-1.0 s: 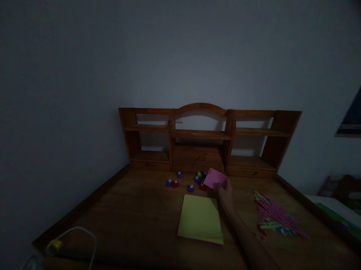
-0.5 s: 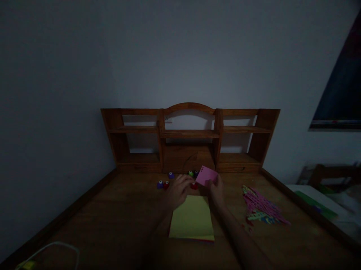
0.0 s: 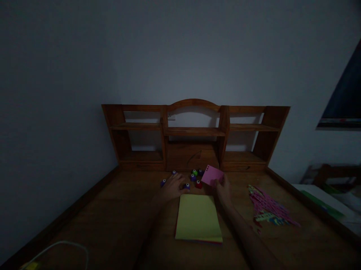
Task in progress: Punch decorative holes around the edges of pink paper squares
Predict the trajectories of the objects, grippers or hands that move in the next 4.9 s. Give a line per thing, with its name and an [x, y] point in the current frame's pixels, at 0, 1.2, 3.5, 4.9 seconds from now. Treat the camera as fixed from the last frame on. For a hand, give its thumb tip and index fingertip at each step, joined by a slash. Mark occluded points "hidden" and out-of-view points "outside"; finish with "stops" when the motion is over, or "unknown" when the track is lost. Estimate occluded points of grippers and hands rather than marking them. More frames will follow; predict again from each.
pink paper square: [213, 176] [206, 173] [216, 172] [222, 170]
right hand: [217, 180]/[218, 174] [210, 177]/[211, 171] [220, 177]/[220, 173] [226, 176]/[225, 173]

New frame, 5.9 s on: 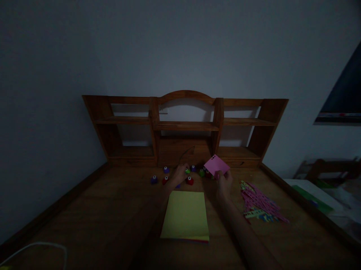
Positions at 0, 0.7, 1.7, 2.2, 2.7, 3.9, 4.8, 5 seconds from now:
pink paper square: [216, 166] [217, 166] [199, 172] [195, 174] [194, 175] [193, 175] [191, 179] [191, 179]
green craft punch: [187, 171] [188, 171] [177, 177] [173, 175] [173, 172] [180, 174] [178, 176] [178, 176]
left hand: [188, 174]/[190, 170] [188, 175]/[192, 166] [178, 172]/[181, 174] [175, 168]/[179, 174] [173, 167]/[176, 170] [182, 176]/[184, 173] [180, 178]/[182, 175] [180, 178]/[182, 175]
right hand: [219, 172]/[219, 169] [220, 172]/[220, 169] [204, 173]/[204, 170] [199, 175]/[200, 175] [198, 176]/[199, 176] [198, 178]/[196, 173] [196, 179]/[195, 178] [196, 179]/[195, 178]

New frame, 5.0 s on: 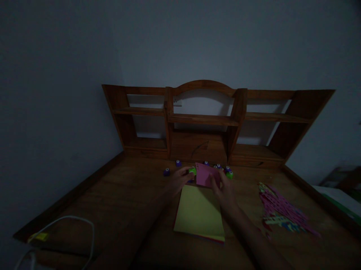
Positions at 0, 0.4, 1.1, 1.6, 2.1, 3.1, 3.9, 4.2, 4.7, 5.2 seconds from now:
green craft punch: [192, 171] [193, 172] [193, 174] [193, 174] [194, 176] [192, 176] [192, 178] [193, 177] [193, 175] [184, 171]
left hand: [195, 174]/[197, 171] [196, 177]/[197, 173] [198, 182]/[197, 174] [198, 181]/[198, 175] [199, 182]/[199, 176] [198, 181]/[196, 178] [199, 182]/[197, 180] [200, 183]/[198, 179] [199, 180]/[197, 176] [183, 164]/[187, 170]
right hand: [212, 176]/[211, 175] [211, 177]/[210, 174] [206, 177]/[205, 176] [207, 176]/[205, 177] [207, 178]/[206, 179] [206, 178]/[206, 183] [205, 180]/[205, 182] [205, 179]/[204, 182] [206, 178]/[207, 183] [208, 177]/[207, 179]

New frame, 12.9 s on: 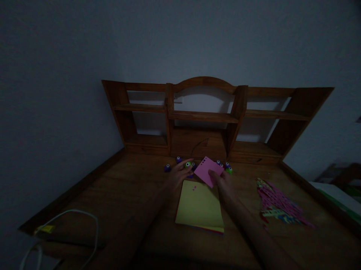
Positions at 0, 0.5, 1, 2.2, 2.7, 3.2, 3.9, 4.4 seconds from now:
green craft punch: [188, 166] [191, 168] [193, 170] [195, 173] stops
left hand: [191, 167]/[193, 160] [195, 172]/[196, 163] [198, 177]/[196, 169] [198, 181]/[197, 173] stops
right hand: [211, 171]/[210, 170] [212, 170]/[212, 170] [211, 172]/[210, 170] [209, 173]/[208, 170] [208, 172]/[208, 173] [208, 172]/[208, 175] stops

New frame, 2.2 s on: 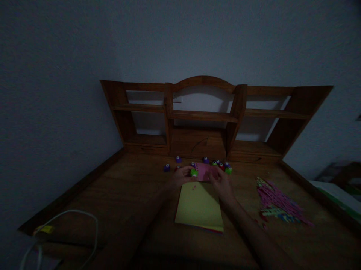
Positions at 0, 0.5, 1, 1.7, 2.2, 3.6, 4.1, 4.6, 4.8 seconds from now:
green craft punch: [194, 173] [194, 174] [193, 173] [193, 173] [193, 174] hidden hidden [181, 167] [182, 168]
right hand: [208, 172]/[208, 170] [208, 172]/[208, 172] [207, 172]/[207, 174] [207, 172]/[207, 175] [205, 174]/[206, 176] [206, 173]/[207, 178] [206, 173]/[206, 177] [206, 174]/[205, 172] [206, 174]/[202, 170]

